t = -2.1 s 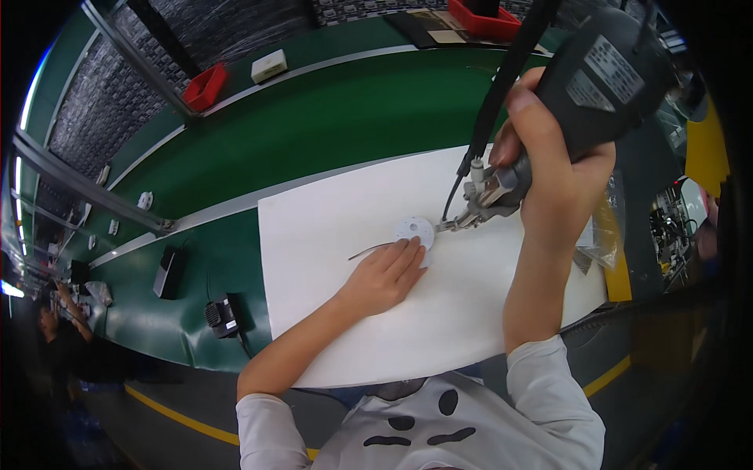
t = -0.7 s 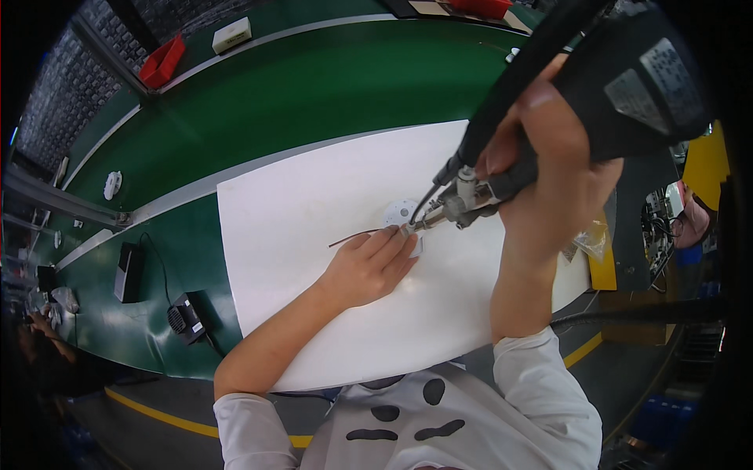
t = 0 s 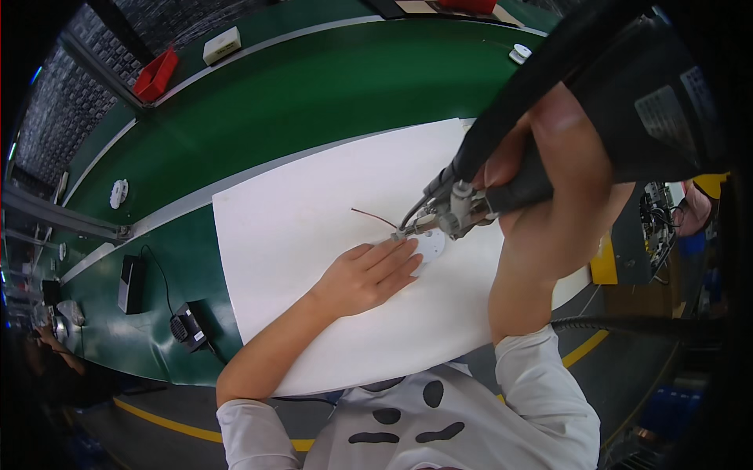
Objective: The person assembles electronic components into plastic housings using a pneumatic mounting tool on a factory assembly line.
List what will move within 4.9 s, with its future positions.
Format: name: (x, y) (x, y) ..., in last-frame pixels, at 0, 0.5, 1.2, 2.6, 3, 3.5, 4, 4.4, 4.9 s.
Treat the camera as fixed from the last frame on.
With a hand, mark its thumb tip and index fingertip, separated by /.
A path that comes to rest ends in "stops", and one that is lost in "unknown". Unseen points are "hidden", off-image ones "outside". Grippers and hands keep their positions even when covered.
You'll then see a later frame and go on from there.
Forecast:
black pneumatic screwdriver: (576, 159) (560, 152) (543, 147) (555, 154) (553, 152) (543, 151) (621, 206) (579, 185) (541, 200)
white round plastic housing with wire: (426, 244) (417, 245) (408, 245) (409, 252) (412, 250) (411, 251) (344, 149) (258, 113) (258, 113)
left hand: (407, 273)/(417, 257) (407, 274)/(416, 258) (408, 274)/(414, 256) (409, 273)/(413, 249) (410, 272)/(413, 248) (410, 273)/(414, 249) (372, 206)/(355, 159) (225, 298)/(190, 278) (177, 309)/(144, 297)
right hand: (553, 126)/(538, 74) (514, 128)/(515, 80) (548, 113)/(506, 68) (560, 103)/(516, 63) (549, 102)/(509, 60) (518, 106)/(499, 79) (700, 187)/(672, 114) (650, 145)/(617, 93) (588, 151)/(569, 82)

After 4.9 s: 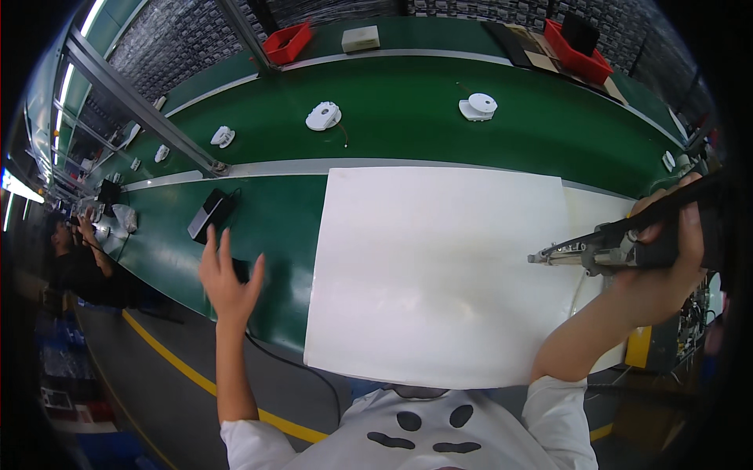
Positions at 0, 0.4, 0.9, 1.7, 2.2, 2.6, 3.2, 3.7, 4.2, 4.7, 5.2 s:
black pneumatic screwdriver: (653, 244) (662, 245) (630, 228) (586, 195) (572, 181) (560, 167) (586, 188) (571, 177) (600, 203) (551, 154) (554, 161)
white round plastic housing with wire: (324, 115) (320, 118) (430, 228) (450, 234) (450, 233) (447, 231) (472, 254) (475, 253) (470, 246) stops
left hand: (257, 255)/(230, 228) (322, 132)/(314, 121) (405, 229)/(408, 235) (445, 274)/(451, 261) (448, 271)/(454, 259) (446, 273)/(453, 260) (447, 279)/(462, 269) (450, 278)/(466, 268) (449, 274)/(462, 264) stops
right hand: (686, 214)/(680, 171) (670, 195)/(663, 166) (629, 172)/(627, 134) (561, 185)/(554, 154) (560, 150)/(542, 122) (517, 150)/(529, 132) (568, 140)/(568, 118) (548, 137)/(545, 121) (597, 167)/(596, 143) (520, 138)/(525, 115) (527, 141)/(532, 120)

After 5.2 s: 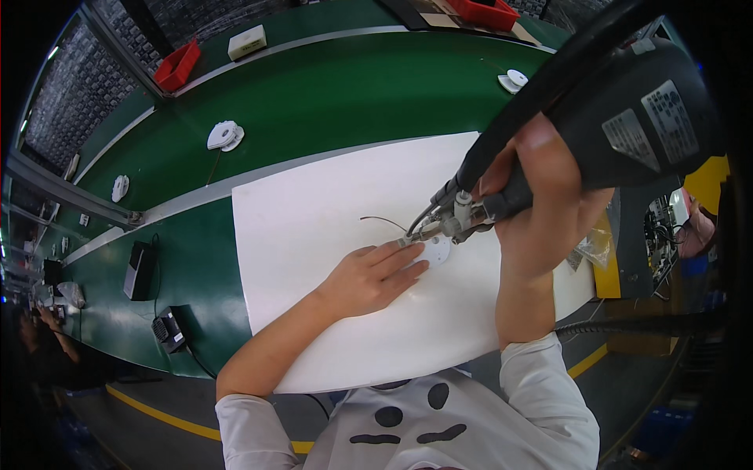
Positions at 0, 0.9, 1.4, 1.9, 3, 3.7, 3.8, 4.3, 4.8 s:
black pneumatic screwdriver: (565, 156) (557, 152) (561, 155) (542, 155) (634, 197) (586, 150) (576, 145) (553, 126) (549, 130)
white round plastic housing with wire: (433, 250) (431, 246) (428, 245) (418, 243) (512, 89) stops
white round plastic housing with wire: (225, 135) (225, 135) (225, 135) (225, 135) (326, 117) (419, 218) (417, 217) (410, 212) (403, 207)
left hand: (410, 277)/(424, 264) (408, 274)/(424, 260) (408, 274)/(424, 260) (406, 272)/(420, 261) (305, 125)/(297, 123) (406, 262)/(411, 230) (407, 257)/(412, 230) stops
right hand: (520, 128)/(516, 88) (614, 162)/(531, 72) (670, 200)/(527, 53) (511, 149)/(507, 80) (626, 139)/(619, 97) (562, 116)/(560, 70) (542, 112)/(543, 69) (517, 105)/(519, 68) (539, 100)/(523, 59)

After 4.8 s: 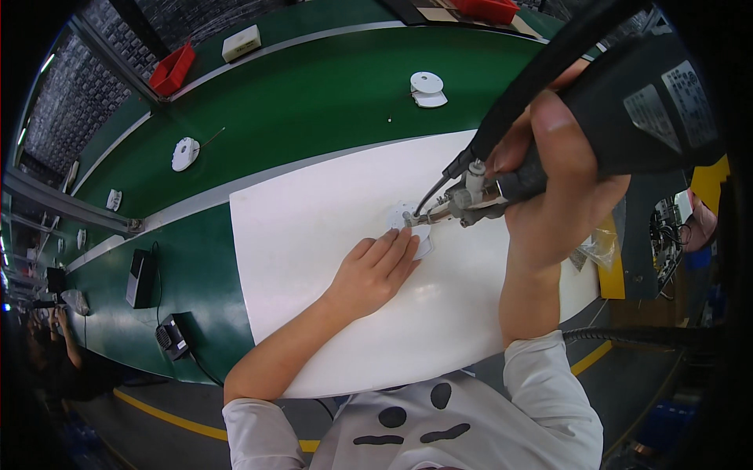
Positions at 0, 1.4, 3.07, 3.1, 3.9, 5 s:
black pneumatic screwdriver: (576, 141) (585, 171) (633, 190) (632, 190) (589, 159) (610, 186)
white round plastic housing with wire: (407, 223) (437, 258) (360, 76) stops
white round plastic housing with wire: (185, 153) (185, 153) (330, 174) (344, 197) (433, 234) (436, 258)
left hand: (411, 260)/(416, 237) (422, 277)/(428, 256) (291, 171)/(295, 172) (307, 189)/(311, 189) (417, 266)/(424, 244) (421, 281)/(438, 264)
right hand: (567, 106)/(546, 55) (534, 150)/(542, 93) (636, 156)/(625, 97) (639, 150)/(623, 94) (560, 147)/(564, 95) (625, 169)/(618, 106)

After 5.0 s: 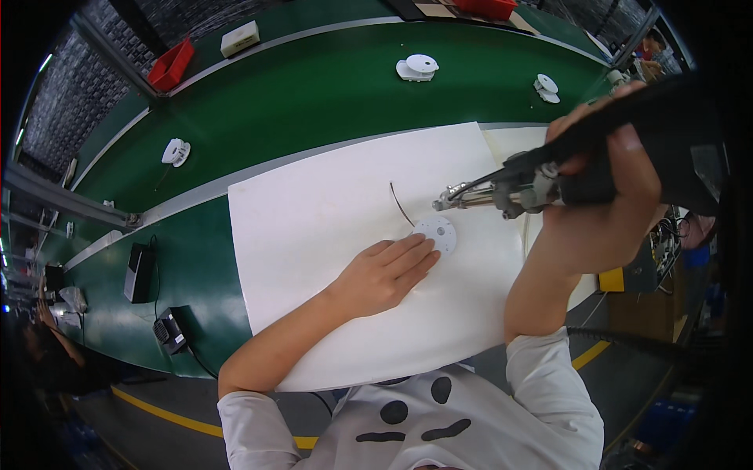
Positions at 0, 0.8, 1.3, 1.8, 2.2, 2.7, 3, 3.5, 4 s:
black pneumatic screwdriver: (606, 170) (575, 155) (568, 152) (625, 192) (639, 200) (635, 184) (616, 178) (587, 170) (576, 168)
white round plastic housing with wire: (435, 235) (437, 237) (440, 237) (412, 183) (505, 99) stops
white round plastic housing with wire: (175, 152) (175, 152) (175, 152) (175, 152) (216, 134) (407, 250) (424, 236) (410, 218) (406, 219)
left hand: (419, 270)/(436, 254) (419, 268)/(436, 253) (421, 268)/(437, 254) (397, 226)/(401, 185) (217, 152)/(210, 152) (354, 220)/(347, 215) (404, 272)/(411, 252) (416, 264)/(419, 242) (415, 263)/(419, 245)
right hand: (621, 154)/(613, 93) (521, 149)/(507, 105) (512, 138)/(537, 83) (613, 150)/(626, 107) (630, 149)/(620, 95) (621, 142)/(619, 97) (578, 145)/(583, 91) (568, 140)/(556, 65) (558, 139)/(543, 63)

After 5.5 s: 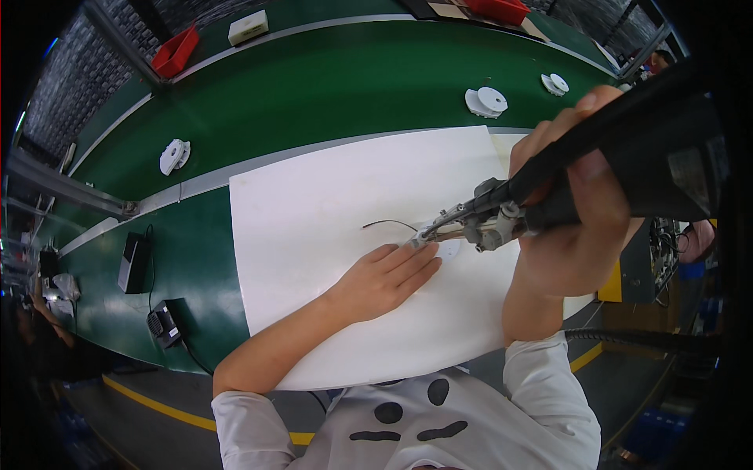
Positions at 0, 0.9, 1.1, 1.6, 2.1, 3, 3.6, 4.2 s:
black pneumatic screwdriver: (600, 194) (624, 211) (632, 221) (624, 209) (623, 196) (580, 163) (610, 184) (593, 193)
white round plastic housing with wire: (442, 243) (304, 89) stops
white round plastic housing with wire: (174, 155) (174, 155) (174, 155) (367, 207) (420, 217) (411, 217) (429, 233) (439, 245)
left hand: (413, 274)/(435, 262) (290, 165)/(257, 137) (210, 173)/(196, 179) (319, 207)/(319, 208) (410, 256)/(423, 230) (409, 258)/(418, 235) (414, 266)/(423, 247) (416, 272)/(429, 256)
right hand: (579, 144)/(569, 89) (672, 217)/(661, 140) (651, 182)/(643, 129) (627, 152)/(616, 103) (590, 172)/(590, 133) (533, 149)/(545, 119) (598, 136)/(598, 82) (562, 146)/(572, 83)

